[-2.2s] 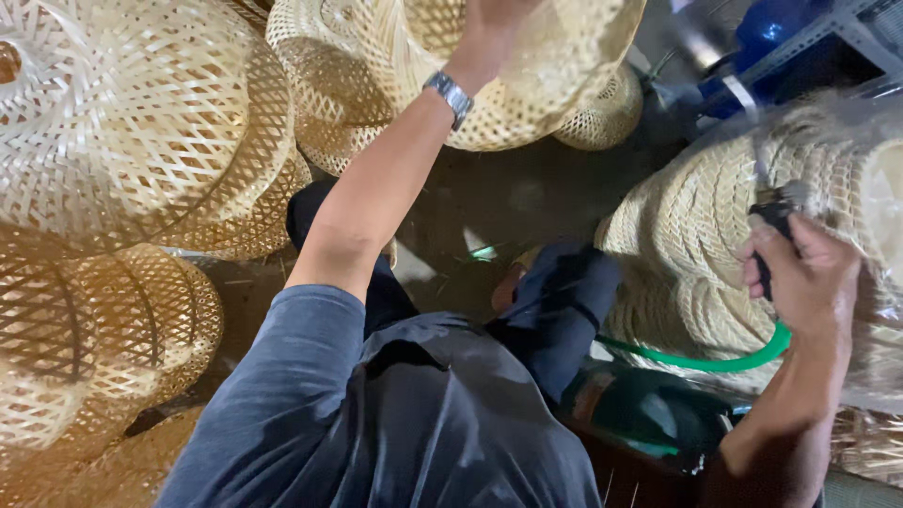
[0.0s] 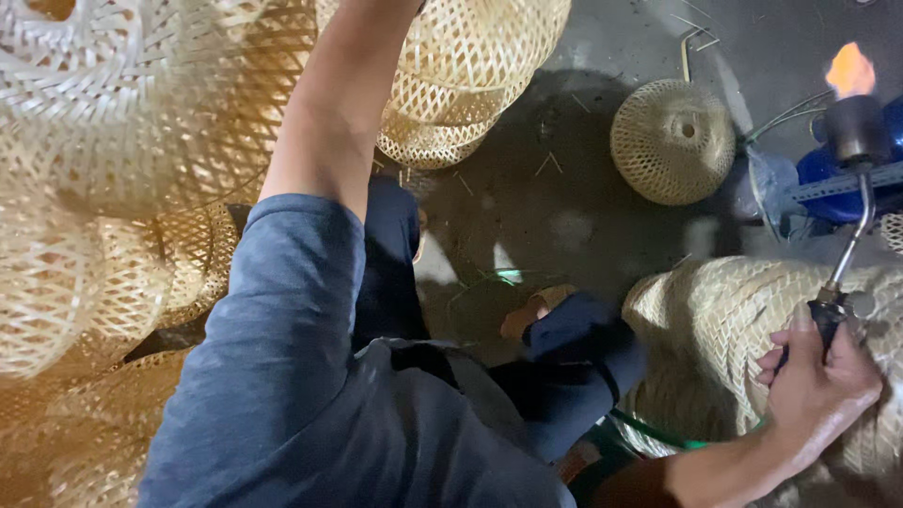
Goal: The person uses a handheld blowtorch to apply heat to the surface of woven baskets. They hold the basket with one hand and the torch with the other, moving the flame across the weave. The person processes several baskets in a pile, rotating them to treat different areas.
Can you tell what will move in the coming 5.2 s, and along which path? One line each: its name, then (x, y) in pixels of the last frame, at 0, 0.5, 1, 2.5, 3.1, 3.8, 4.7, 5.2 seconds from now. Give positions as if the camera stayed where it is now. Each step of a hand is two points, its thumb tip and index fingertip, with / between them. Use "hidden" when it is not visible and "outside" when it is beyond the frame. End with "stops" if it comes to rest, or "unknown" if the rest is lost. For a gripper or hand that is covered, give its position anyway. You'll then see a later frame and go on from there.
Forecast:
handheld gas blowtorch: (851, 247) (825, 237) (841, 233) (823, 405) (747, 311) outside outside outside
round woven bamboo basket: hidden (476, 13) (618, 219) stops
round woven bamboo basket: (672, 141) (672, 141) (672, 141) (736, 179) (610, 200) (718, 167) (800, 152) (786, 129)
right hand: (801, 318)/(784, 335) (788, 306)/(775, 310) (785, 289)/(780, 280) (739, 461)/(749, 456) (735, 365)/(747, 359) (851, 432)/(860, 428) outside outside

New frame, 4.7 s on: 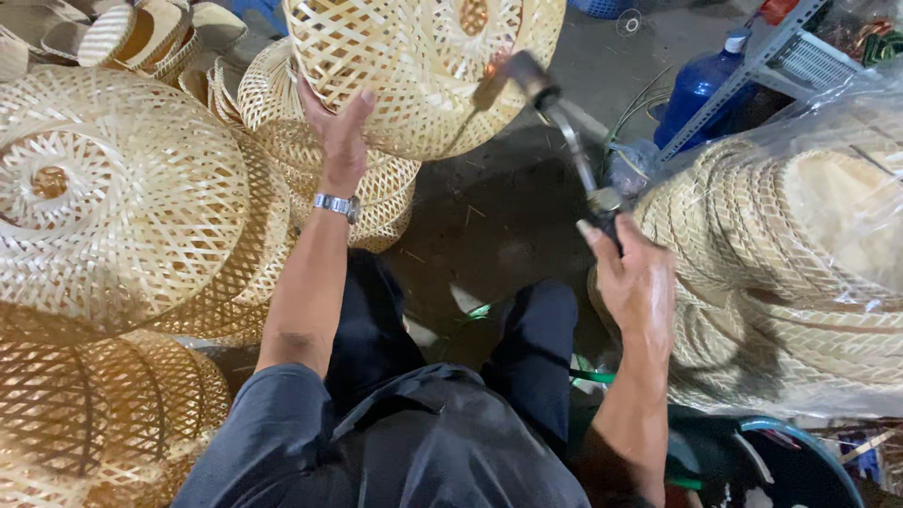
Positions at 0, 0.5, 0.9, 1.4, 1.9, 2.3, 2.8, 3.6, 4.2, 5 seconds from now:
handheld gas blowtorch: (583, 167) (614, 180) (651, 155) (687, 118) (727, 48) (639, 78) (765, 53) (773, 88) (716, 100) (634, 152)
round woven bamboo basket: (423, 56) (420, 52) (422, 52) (445, 63) (460, 67) (464, 56) (472, 36) (462, 71) (425, 60) (398, 72)
left hand: (371, 97)/(304, 63) (345, 96)/(291, 57) (339, 96)/(293, 42) (372, 100)/(312, 28) (399, 111)/(333, 22) (432, 112)/(343, 22) (441, 114)/(358, 18) (383, 121)/(328, 58) (344, 110)/(328, 83) (341, 98)/(331, 90)
right hand: (586, 225)/(604, 226) (618, 236)/(621, 236) (657, 228)/(647, 225) (691, 189)/(684, 187) (729, 126)/(731, 138) (680, 157)/(683, 151) (794, 139)/(800, 128) (798, 162)/(798, 165) (741, 176)/(743, 172) (665, 215)/(668, 201)

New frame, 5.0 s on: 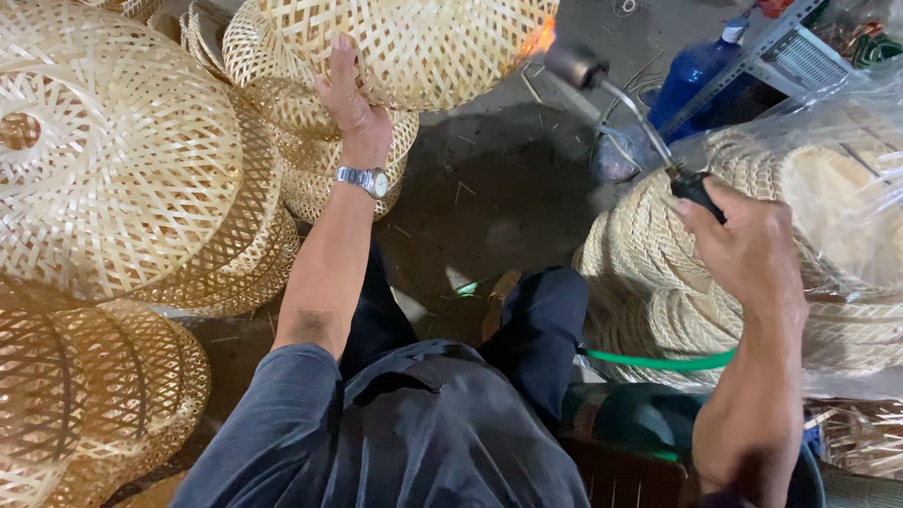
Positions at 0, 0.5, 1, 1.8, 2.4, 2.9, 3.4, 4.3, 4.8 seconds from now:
handheld gas blowtorch: (653, 138) (618, 125) (693, 86) (641, 144) (617, 171) (654, 197) (648, 221) (644, 218) (654, 212)
round woven bamboo basket: (412, 28) (435, 30) (465, 48) (566, 183) (526, 233) (511, 175) (486, 60) (507, 19) (520, 24)
left hand: (347, 50)/(333, 42) (376, 62)/(326, 60) (371, 78)/(330, 54) (429, 175)/(422, 149) (496, 209)/(495, 199) (487, 169)/(460, 146) (466, 12)/outside (527, 18)/outside (516, 24)/outside
right hand: (677, 205)/(681, 192) (660, 189)/(659, 183) (703, 167)/(699, 160) (669, 204)/(652, 197) (608, 202)/(605, 214) (635, 235)/(628, 247) (636, 290)/(624, 307) (629, 279)/(620, 298) (639, 274)/(628, 297)

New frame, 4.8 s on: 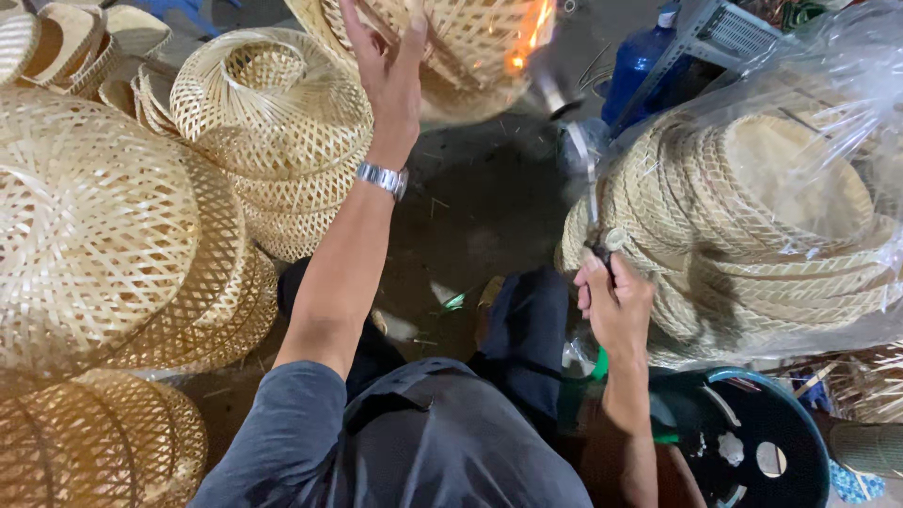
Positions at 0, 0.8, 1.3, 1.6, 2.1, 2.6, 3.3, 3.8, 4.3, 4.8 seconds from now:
handheld gas blowtorch: (591, 195) (577, 203) (578, 197) (588, 199) (582, 198) (580, 199) (595, 183) (621, 161) (639, 147) (675, 108)
round woven bamboo basket: (430, 35) (421, 37) (418, 30) (410, 27) (426, 34) (439, 28) (395, 18) (425, 23) (432, 22) (458, 24)
left hand: (424, 37)/outside (412, 25)/(339, 9) (396, 33)/(331, 16) (403, 28)/(331, 17) (410, 33)/(336, 13) (419, 44)/(350, 18) (435, 33)/(358, 9) (458, 59)/(380, 2) (471, 84)/(420, 10) (449, 81)/(478, 30)
right hand: (588, 258)/(583, 281) (577, 268)/(570, 286) (578, 266)/(574, 286) (583, 265)/(576, 284) (584, 267)/(578, 288) (585, 268)/(579, 287) (591, 257)/(586, 278) (607, 240)/(598, 254) (624, 225)/(618, 243) (659, 191)/(654, 196)

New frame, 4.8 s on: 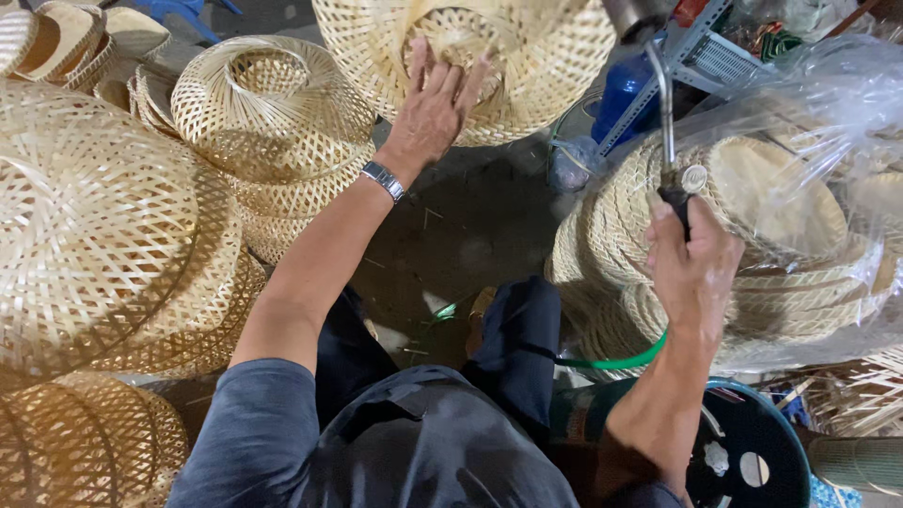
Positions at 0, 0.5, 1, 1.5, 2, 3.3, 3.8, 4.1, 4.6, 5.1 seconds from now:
handheld gas blowtorch: (667, 127) (555, 103) (722, 71) (659, 41) (792, 111) (671, 118) (654, 142) (638, 159) (620, 154) (614, 142)
round woven bamboo basket: (463, 45) (487, 54) (461, 55) (466, 63) (486, 73) (366, 102) (355, 83) (354, 74) (345, 80) (345, 91)
left hand: (452, 98)/(482, 51) (475, 114)/(515, 86) (455, 125)/(484, 96) (438, 130)/(480, 107) (437, 165)/(444, 74) (323, 124)/(357, 100) (316, 115)/(345, 96) (304, 103)/(335, 80) (305, 96)/(340, 79) (298, 80)/(343, 60)
right hand: (653, 204)/(648, 209) (581, 167)/(599, 153) (732, 144)/(726, 155) (684, 123)/(686, 127) (834, 192)/(821, 230) (716, 170)/(706, 190) (702, 203)/(694, 215) (686, 218)/(679, 230) (667, 201)/(662, 219) (656, 190)/(655, 211)

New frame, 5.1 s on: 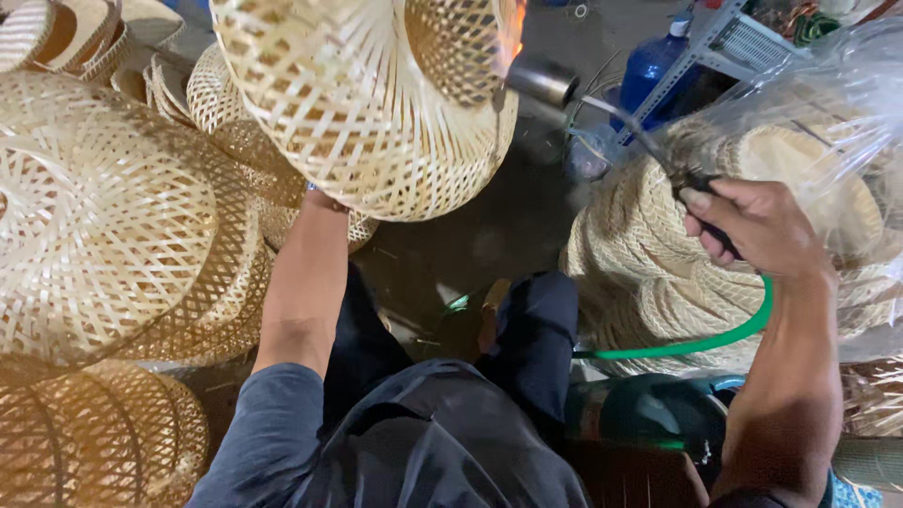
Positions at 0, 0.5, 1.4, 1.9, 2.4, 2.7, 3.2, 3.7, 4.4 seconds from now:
handheld gas blowtorch: (646, 141) (657, 79) (617, 138) (613, 165) (633, 177) (642, 171) (669, 169) (738, 119) (698, 131)
round woven bamboo basket: (367, 85) (420, 85) (408, 83) (389, 86) (380, 73) (365, 86) (338, 90) (418, 108) (461, 127)
left hand: (319, 74)/(364, 52) (359, 85)/(401, 70) (341, 81)/(361, 50) (298, 82)/(330, 44) (317, 96)/(352, 78) (329, 93)/(368, 77) (314, 83)/(362, 68) (345, 90)/(392, 82) (386, 112)/(425, 108)
right hand: (690, 192)/(688, 215) (705, 141)/(699, 169) (681, 186)/(677, 192) (673, 219)/(669, 226) (680, 227)/(681, 248) (695, 221)/(688, 236) (715, 223)/(703, 234) (782, 174)/(761, 188) (747, 174)/(740, 203)

